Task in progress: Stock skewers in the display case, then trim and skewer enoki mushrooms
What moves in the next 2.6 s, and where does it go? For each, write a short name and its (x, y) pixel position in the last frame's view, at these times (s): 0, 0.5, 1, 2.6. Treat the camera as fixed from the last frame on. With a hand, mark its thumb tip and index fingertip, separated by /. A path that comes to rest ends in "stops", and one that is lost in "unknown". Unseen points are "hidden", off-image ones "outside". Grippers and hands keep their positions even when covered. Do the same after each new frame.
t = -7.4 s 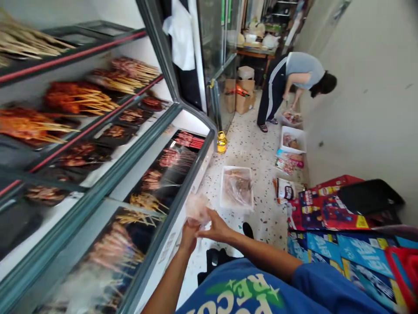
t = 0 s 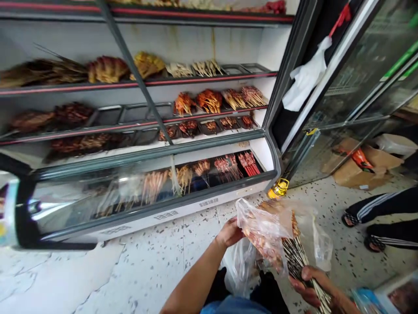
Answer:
bagged bunch of orange marinated meat skewers: (285, 240) (244, 240) (225, 251) (110, 203)
left hand: (247, 221)/(248, 219) (199, 223)/(201, 221) (171, 237)/(175, 230) (57, 189)/(83, 182)
right hand: (301, 275)/(302, 287) (269, 285)/(276, 291) unknown

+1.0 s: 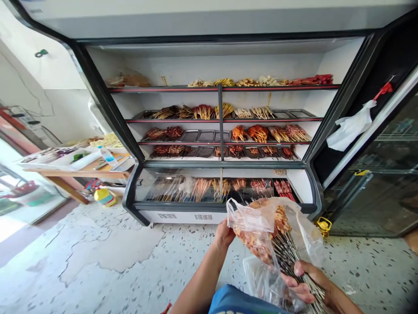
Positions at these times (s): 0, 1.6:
bagged bunch of orange marinated meat skewers: (274, 235) (206, 185)
left hand: (238, 215)/(239, 213) (179, 172)/(184, 172)

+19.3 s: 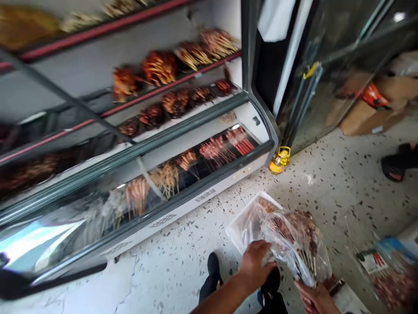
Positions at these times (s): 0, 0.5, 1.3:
bagged bunch of pink meat skewers: (297, 242) (283, 301) outside
left hand: (273, 265)/(271, 244) (193, 286)/(202, 277) outside
right hand: (292, 280)/(309, 298) outside unknown

